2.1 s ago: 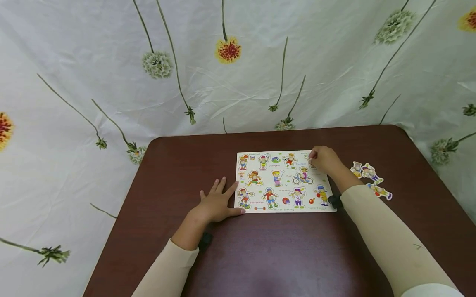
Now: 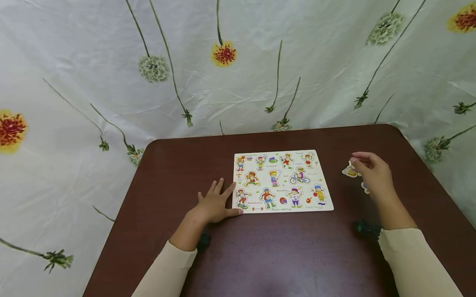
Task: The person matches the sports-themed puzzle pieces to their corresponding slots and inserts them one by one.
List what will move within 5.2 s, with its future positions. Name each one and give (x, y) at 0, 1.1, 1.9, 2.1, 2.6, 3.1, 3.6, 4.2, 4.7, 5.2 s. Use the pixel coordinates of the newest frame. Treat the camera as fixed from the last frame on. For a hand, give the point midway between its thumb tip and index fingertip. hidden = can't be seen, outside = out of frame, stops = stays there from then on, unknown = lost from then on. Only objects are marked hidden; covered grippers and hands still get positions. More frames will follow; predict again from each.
blue-capped table tennis player puzzle piece: (365, 187) (370, 188) (364, 187) (356, 186) (338, 189) (324, 191) (319, 194) stops
right hand: (341, 156) (361, 189) (352, 186) (345, 186) (328, 189) (316, 191) (310, 194) (307, 194) (308, 194) (315, 178)

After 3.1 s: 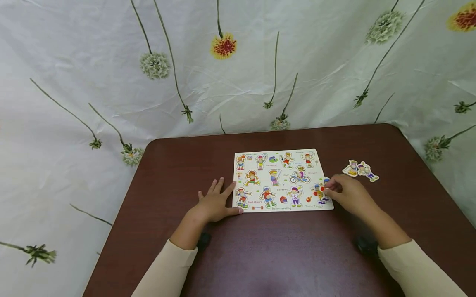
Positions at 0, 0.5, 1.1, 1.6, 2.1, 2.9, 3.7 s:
right hand: (316, 190) (310, 193) (308, 193) (308, 193) (316, 177) (346, 161) (353, 168)

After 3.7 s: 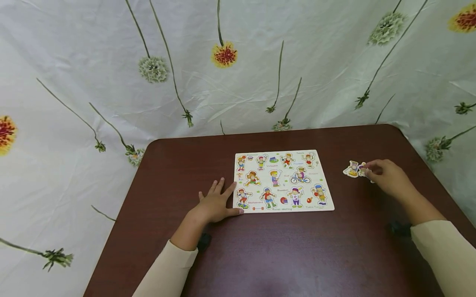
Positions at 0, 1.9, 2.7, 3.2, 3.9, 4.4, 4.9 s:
purple-and-white athlete puzzle piece: (365, 171) (357, 177) (324, 183) (309, 188) (296, 195) stops
right hand: (353, 169) (342, 176) (314, 183) (298, 188) (287, 196) (285, 196) (285, 190)

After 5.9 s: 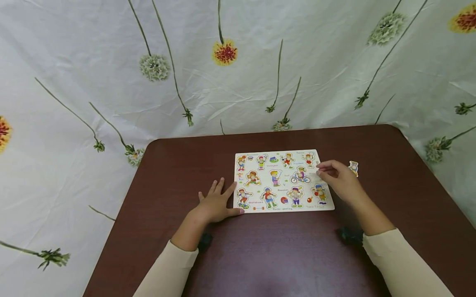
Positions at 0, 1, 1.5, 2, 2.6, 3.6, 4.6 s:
yellow-capped baseball player puzzle piece: (353, 168) (353, 168) (350, 170) (349, 172) (342, 167) (308, 173) (276, 176)
right hand: (308, 169) (338, 163) (342, 170) (341, 171) (334, 170) (299, 174) (266, 179)

